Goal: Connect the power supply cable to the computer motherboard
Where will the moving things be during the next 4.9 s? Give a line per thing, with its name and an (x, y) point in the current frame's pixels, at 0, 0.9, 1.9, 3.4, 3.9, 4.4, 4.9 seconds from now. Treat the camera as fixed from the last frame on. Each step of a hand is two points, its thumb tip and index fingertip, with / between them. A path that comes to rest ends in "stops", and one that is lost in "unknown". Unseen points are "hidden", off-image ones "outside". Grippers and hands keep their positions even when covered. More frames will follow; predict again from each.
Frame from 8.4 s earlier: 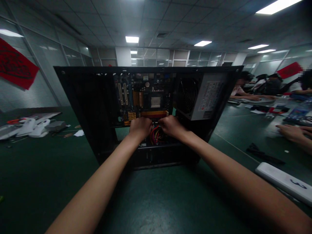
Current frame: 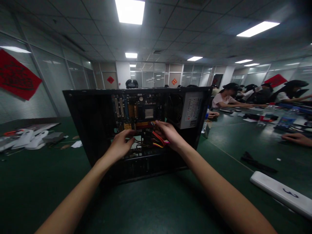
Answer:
multicolored power supply cable bundle with black connector: (157, 138) (142, 141) (147, 144) (146, 144) (145, 137) (147, 140) (151, 132)
left hand: (135, 137)/(137, 133) (144, 146)/(145, 141) (144, 144)/(142, 131) (147, 150)/(147, 134) (134, 131)/(134, 131) (147, 139)/(148, 131) (150, 120)/(152, 119)
right hand: (154, 120)/(156, 128) (139, 149)/(142, 150) (147, 138)/(145, 140) (149, 142)/(145, 146) (155, 133)/(150, 133) (149, 139)/(143, 142) (147, 118)/(155, 133)

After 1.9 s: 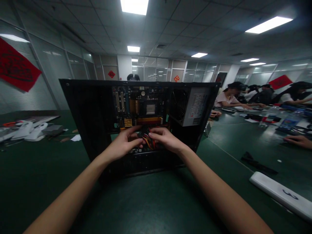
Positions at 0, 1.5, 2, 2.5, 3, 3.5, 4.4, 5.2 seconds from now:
multicolored power supply cable bundle with black connector: (147, 140) (146, 140) (145, 133) (148, 136) (153, 127) (152, 128) (150, 133) (151, 128)
left hand: (144, 140)/(143, 127) (147, 146)/(147, 130) (134, 126)/(134, 126) (147, 135)/(148, 126) (152, 114)/(154, 114) (149, 119)/(154, 116) stops
right hand: (148, 134)/(145, 136) (149, 138)/(145, 142) (156, 129)/(151, 129) (149, 135)/(143, 138) (149, 113)/(157, 129) (151, 120)/(149, 128) (146, 119)/(149, 128) (155, 115)/(153, 127)

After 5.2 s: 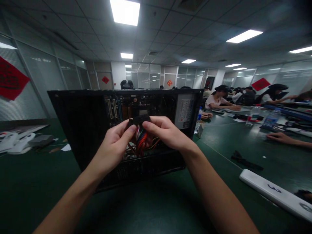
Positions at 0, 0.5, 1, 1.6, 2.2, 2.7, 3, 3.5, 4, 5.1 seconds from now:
multicolored power supply cable bundle with black connector: (141, 135) (145, 134) (141, 136) (141, 136) (139, 142) (145, 141) (148, 140) (146, 143) stops
left hand: (139, 127)/(145, 123) (133, 129)/(134, 118) (136, 128)/(132, 121) (134, 131)/(135, 119) (130, 133)/(132, 129) (137, 133)/(139, 129) (143, 134)/(145, 131) (140, 137)/(141, 137) stops
right hand: (143, 124)/(144, 134) (146, 122)/(140, 130) (141, 126)/(138, 133) (141, 124)/(140, 132) (138, 133)/(129, 128) (154, 135)/(148, 133) (155, 136)/(152, 135) (153, 138)/(149, 137) stops

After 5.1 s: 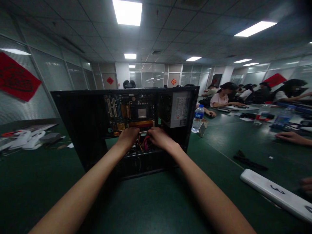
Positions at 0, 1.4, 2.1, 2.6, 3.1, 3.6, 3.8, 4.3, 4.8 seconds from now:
right hand: (150, 137)/(148, 136) (144, 135)/(144, 135) (145, 134)/(144, 134) (145, 133)/(143, 133) (150, 134)/(147, 133) stops

